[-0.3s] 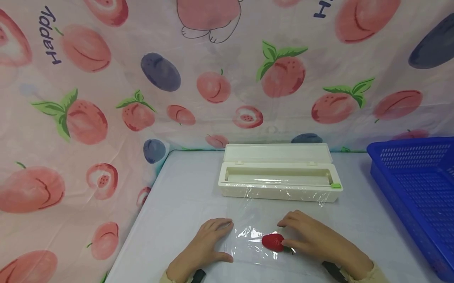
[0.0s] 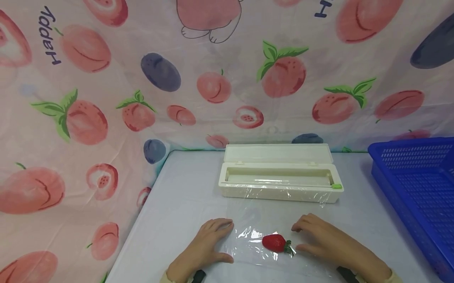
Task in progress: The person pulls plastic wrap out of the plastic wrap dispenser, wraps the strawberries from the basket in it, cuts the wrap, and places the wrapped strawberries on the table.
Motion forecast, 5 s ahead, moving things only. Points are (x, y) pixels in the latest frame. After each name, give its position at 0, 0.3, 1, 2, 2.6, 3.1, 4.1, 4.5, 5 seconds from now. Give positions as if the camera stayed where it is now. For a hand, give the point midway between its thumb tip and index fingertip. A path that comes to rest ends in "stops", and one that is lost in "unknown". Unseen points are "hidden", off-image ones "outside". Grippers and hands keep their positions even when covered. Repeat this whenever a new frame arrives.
red strawberry: (275, 243) (275, 243) (275, 243) (275, 243) (275, 243) (275, 243) (275, 243) (275, 238) (274, 234)
right hand: (294, 242) (306, 254) (314, 262) (322, 268) (323, 264) (324, 265) (319, 256) (320, 257) (320, 242)

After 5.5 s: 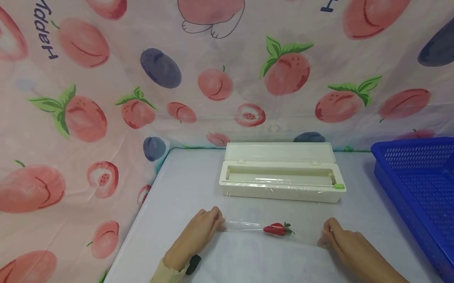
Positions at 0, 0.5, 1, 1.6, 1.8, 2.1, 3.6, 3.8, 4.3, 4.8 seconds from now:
red strawberry: (276, 230) (276, 226) (276, 220) (276, 217) (276, 216) stops
left hand: (223, 221) (227, 213) (229, 209) (231, 208) (231, 206) (231, 207) (241, 218) stops
right hand: (324, 233) (321, 224) (319, 217) (318, 216) (318, 216) (319, 217) (321, 218) (322, 217) (326, 217) (318, 216)

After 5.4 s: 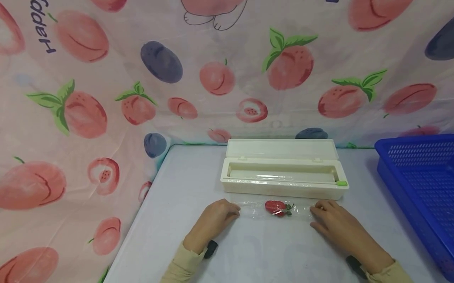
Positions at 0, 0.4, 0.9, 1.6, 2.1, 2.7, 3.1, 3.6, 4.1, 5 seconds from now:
red strawberry: (277, 208) (277, 209) (277, 214) (277, 210) (277, 203) (277, 199) stops
left hand: (239, 216) (239, 213) (238, 214) (237, 207) (235, 198) (234, 194) stops
right hand: (311, 218) (317, 217) (321, 221) (322, 214) (319, 204) (319, 198) (321, 199) (322, 201) (324, 198) (329, 195)

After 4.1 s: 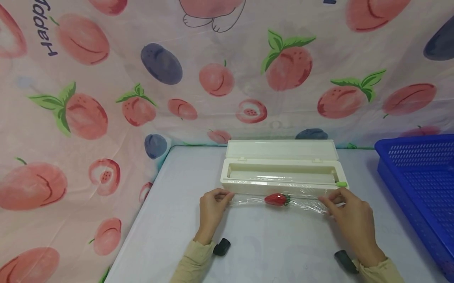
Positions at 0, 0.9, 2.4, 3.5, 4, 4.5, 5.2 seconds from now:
clear plastic wrap sheet: (276, 199) (276, 198) (277, 197) (282, 197) (284, 196) (296, 194) (271, 193)
left hand: (233, 194) (233, 194) (232, 195) (253, 186) (272, 185) (291, 188) (326, 181)
right hand: (324, 198) (329, 196) (330, 198) (335, 177) stops

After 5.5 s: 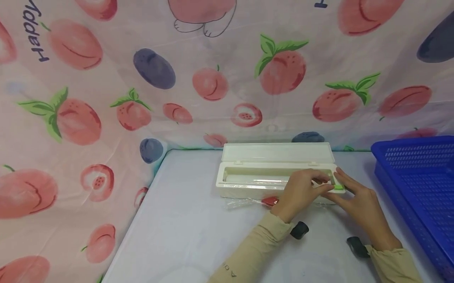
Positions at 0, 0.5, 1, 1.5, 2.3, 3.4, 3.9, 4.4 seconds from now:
green slide cutter: (338, 186) (340, 186) (339, 186) (336, 187) (311, 186) (266, 184) (247, 183) (240, 183)
left hand: (332, 183) (340, 185) (339, 186) (335, 187) (313, 186) (267, 184) (248, 184) (240, 183)

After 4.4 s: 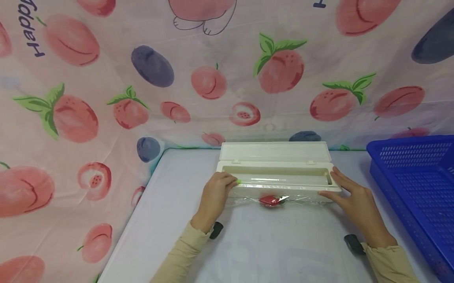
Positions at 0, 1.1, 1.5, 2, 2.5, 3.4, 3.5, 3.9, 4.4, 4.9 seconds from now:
red strawberry: (270, 200) (270, 200) (270, 200) (270, 200) (274, 204) (277, 204) (277, 205) (280, 210) (283, 216) (283, 223)
clear plastic wrap sheet: (277, 200) (277, 200) (277, 200) (277, 200) (280, 203) (284, 203) (284, 203) (286, 209) (286, 213) (284, 221)
green slide cutter: (238, 182) (220, 180) stops
left hand: (238, 182) (220, 181) (220, 180) (232, 182) (273, 209) (278, 206) (277, 205) (279, 211) (282, 215) (281, 222)
right hand: (326, 181) (326, 181) (326, 181) (326, 181) (326, 181) (326, 180) (326, 180) (326, 180) (327, 175) (284, 219)

